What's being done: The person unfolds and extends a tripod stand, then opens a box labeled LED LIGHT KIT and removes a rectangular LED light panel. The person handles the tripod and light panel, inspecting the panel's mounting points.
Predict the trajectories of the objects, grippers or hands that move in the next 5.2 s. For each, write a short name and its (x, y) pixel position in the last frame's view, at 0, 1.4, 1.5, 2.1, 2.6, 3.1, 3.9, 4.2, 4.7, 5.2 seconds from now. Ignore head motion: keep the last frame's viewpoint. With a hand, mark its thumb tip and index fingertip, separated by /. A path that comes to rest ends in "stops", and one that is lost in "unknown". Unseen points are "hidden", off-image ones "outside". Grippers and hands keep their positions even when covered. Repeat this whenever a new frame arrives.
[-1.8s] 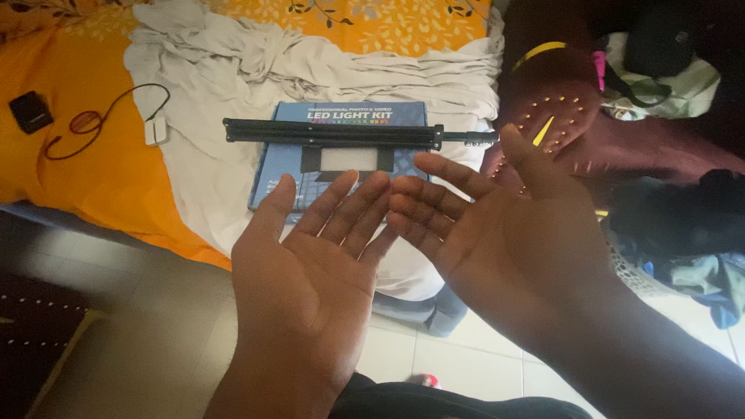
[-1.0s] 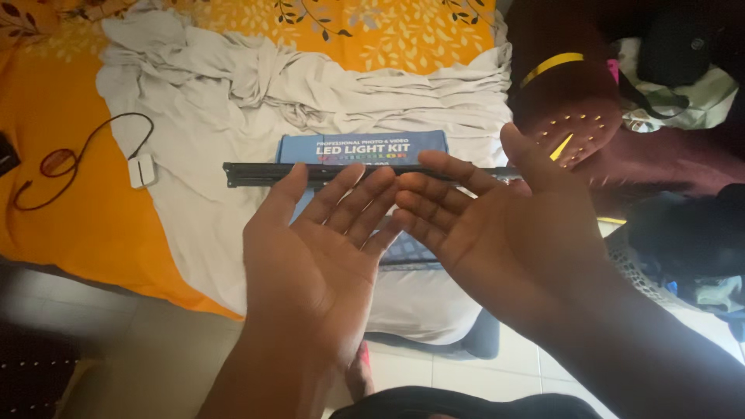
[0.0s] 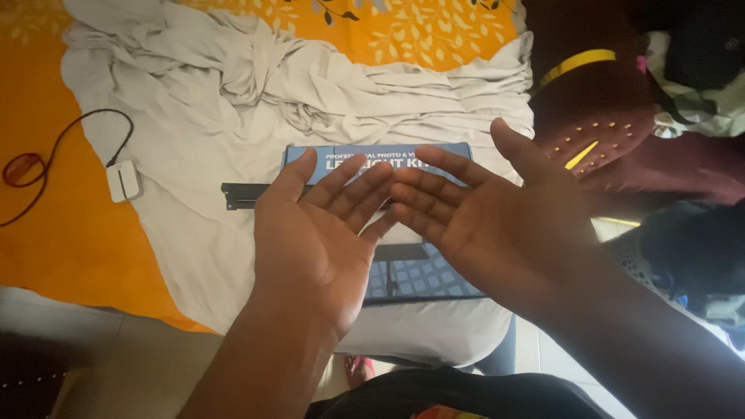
black folding tripod stand: (378, 196) (378, 196) (378, 196) (380, 215) (406, 202) (521, 168) outside hidden hidden hidden
left hand: (300, 151)/(359, 159) (373, 238)/(358, 196) (370, 237)/(362, 186) (363, 227)/(367, 215) (390, 226)/(380, 209) (460, 203)/(470, 165) outside unknown
right hand: (499, 120)/(423, 153) (444, 181)/(421, 195) (439, 190)/(417, 201) (439, 191)/(418, 212) (446, 195)/(424, 207) (522, 184)/(507, 176) outside unknown

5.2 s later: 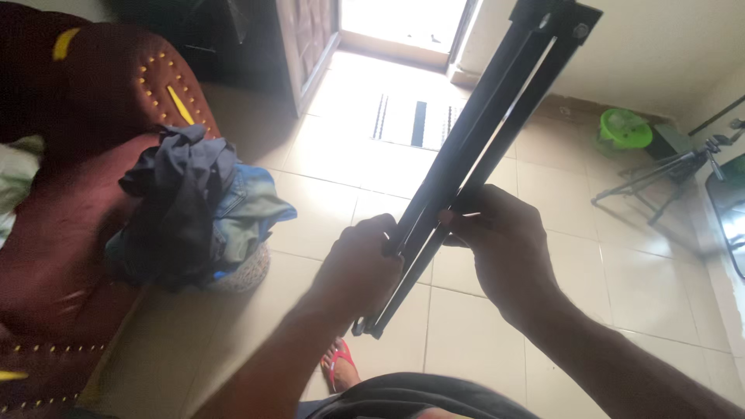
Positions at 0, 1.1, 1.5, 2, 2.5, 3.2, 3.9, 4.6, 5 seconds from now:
black folding tripod stand: (483, 130) (458, 37) (455, 28) (450, 27) (447, 30) (448, 27) (454, 23) (452, 14) (457, 9)
left hand: (391, 258)/(396, 248) (467, 61)/(465, 46) (448, 59)/(443, 68) (453, 31)/(445, 40) (435, 42)/(441, 41) (438, 30)/(449, 29) (448, 15)/(458, 13) (454, 40)/(448, 41) (461, 25)/(458, 31)
right hand: (444, 210)/(437, 202) (477, 88)/(465, 84) (471, 17)/(461, 24) (469, 23)/(456, 35) (464, 29)/(459, 39) (478, 19)/(468, 30) (465, 51)/(453, 54) (462, 51)/(455, 49) (466, 44)/(457, 42)

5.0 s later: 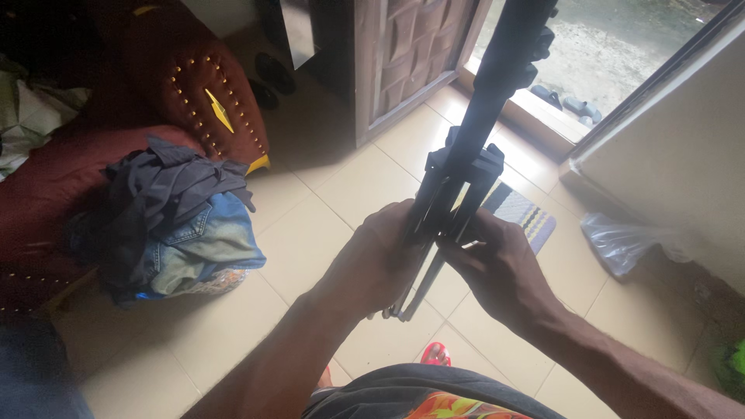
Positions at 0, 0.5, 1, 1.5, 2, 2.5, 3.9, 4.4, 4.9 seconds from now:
black folding tripod stand: (452, 192) (447, 188) (443, 195) (405, 201) (427, 202) (431, 212) (429, 208) (443, 193) (448, 191)
left hand: (431, 229)/(432, 227) (420, 230)/(424, 224) (427, 240)/(438, 221) (395, 222)/(394, 228) (389, 212)/(389, 216) (422, 235)/(419, 219) (421, 224)/(413, 209) (439, 207)/(432, 198) (442, 209)/(435, 194)
right hand: (447, 246)/(443, 230) (449, 247)/(455, 239) (442, 247)/(436, 226) (463, 230)/(453, 201) (428, 231)/(419, 212) (438, 239)/(433, 231) (451, 217)/(454, 213) (454, 201)/(448, 220) (466, 192)/(456, 201)

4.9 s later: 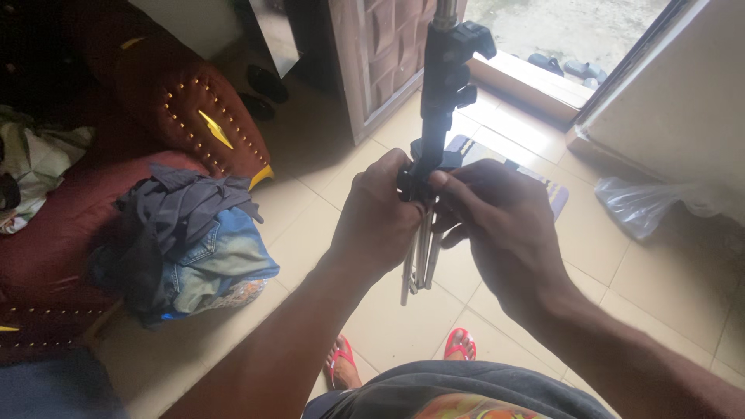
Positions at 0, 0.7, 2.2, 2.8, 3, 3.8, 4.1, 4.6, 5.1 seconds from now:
black folding tripod stand: (426, 180) (415, 207) (393, 148) (364, 147) (357, 134) (312, 134) (312, 129) stops
left hand: (424, 199)/(415, 185) (416, 222)/(408, 211) (399, 202)/(404, 193) (383, 204)/(377, 187) (394, 228)/(388, 204) (363, 219)/(353, 195) (360, 205)/(352, 187) (360, 200)/(349, 175) (364, 195)/(351, 169)
right hand: (442, 180)/(436, 190) (419, 229)/(427, 223) (444, 268)/(445, 251) (446, 263)/(440, 259) (434, 259)/(431, 256) (448, 282)/(445, 283) (443, 290)/(442, 285) (459, 294)/(455, 288) (451, 297)/(456, 287)

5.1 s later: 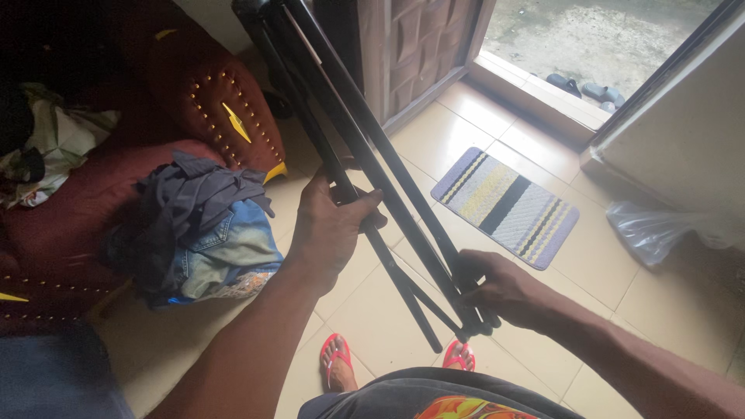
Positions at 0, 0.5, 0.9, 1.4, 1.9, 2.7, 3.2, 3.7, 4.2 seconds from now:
black folding tripod stand: (338, 126) (327, 117) (332, 118) (340, 116) (336, 131) (400, 177) (401, 228) (410, 234) (406, 226)
left hand: (380, 193)/(369, 167) (368, 191)/(357, 164) (365, 195)/(353, 167) (370, 203)/(361, 174) (340, 169)/(326, 155) (392, 196)/(391, 174) (402, 245)/(393, 241) (407, 258)/(407, 237) (384, 217)/(411, 220)
right hand: (457, 301)/(463, 291) (462, 281)/(463, 291) (467, 283)/(473, 287) (481, 286)/(477, 285) (491, 272)/(488, 284) (420, 126)/(423, 94) (402, 212)/(408, 221) (409, 248)/(410, 243) (400, 261)/(404, 228)

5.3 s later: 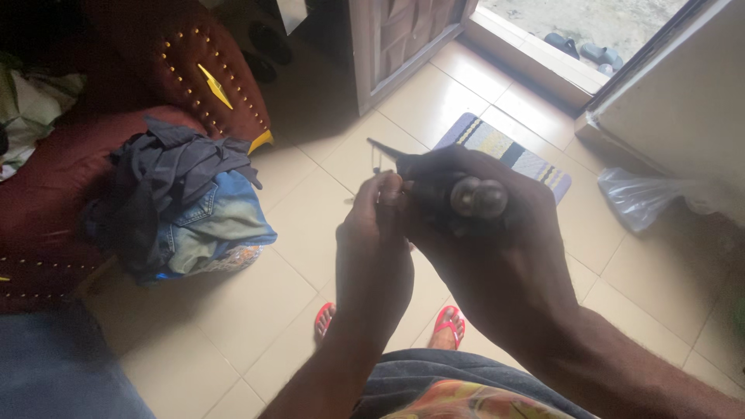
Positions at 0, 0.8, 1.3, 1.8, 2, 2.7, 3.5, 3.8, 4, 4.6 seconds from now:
black folding tripod stand: (419, 184) (424, 207) (409, 225) (406, 218) (408, 192) (387, 184) (387, 168) (388, 162) (395, 158) (401, 172)
left hand: (395, 181)/(407, 185) (417, 230)/(420, 180) (398, 252)/(408, 196) (403, 230)/(420, 199) (403, 219)/(405, 194) (396, 207)/(398, 198) (395, 137)/(397, 152) (397, 128)/(399, 146) (411, 118)/(414, 138) (418, 141)/(422, 150)
right hand: (399, 210)/(403, 190) (391, 241)/(398, 220) (387, 264)/(393, 232) (387, 247)/(389, 231) (407, 210)/(413, 211) (380, 207)/(409, 199) (410, 173)/(405, 183) (410, 181)/(408, 187) (414, 172)/(407, 170) (435, 183)/(427, 179)

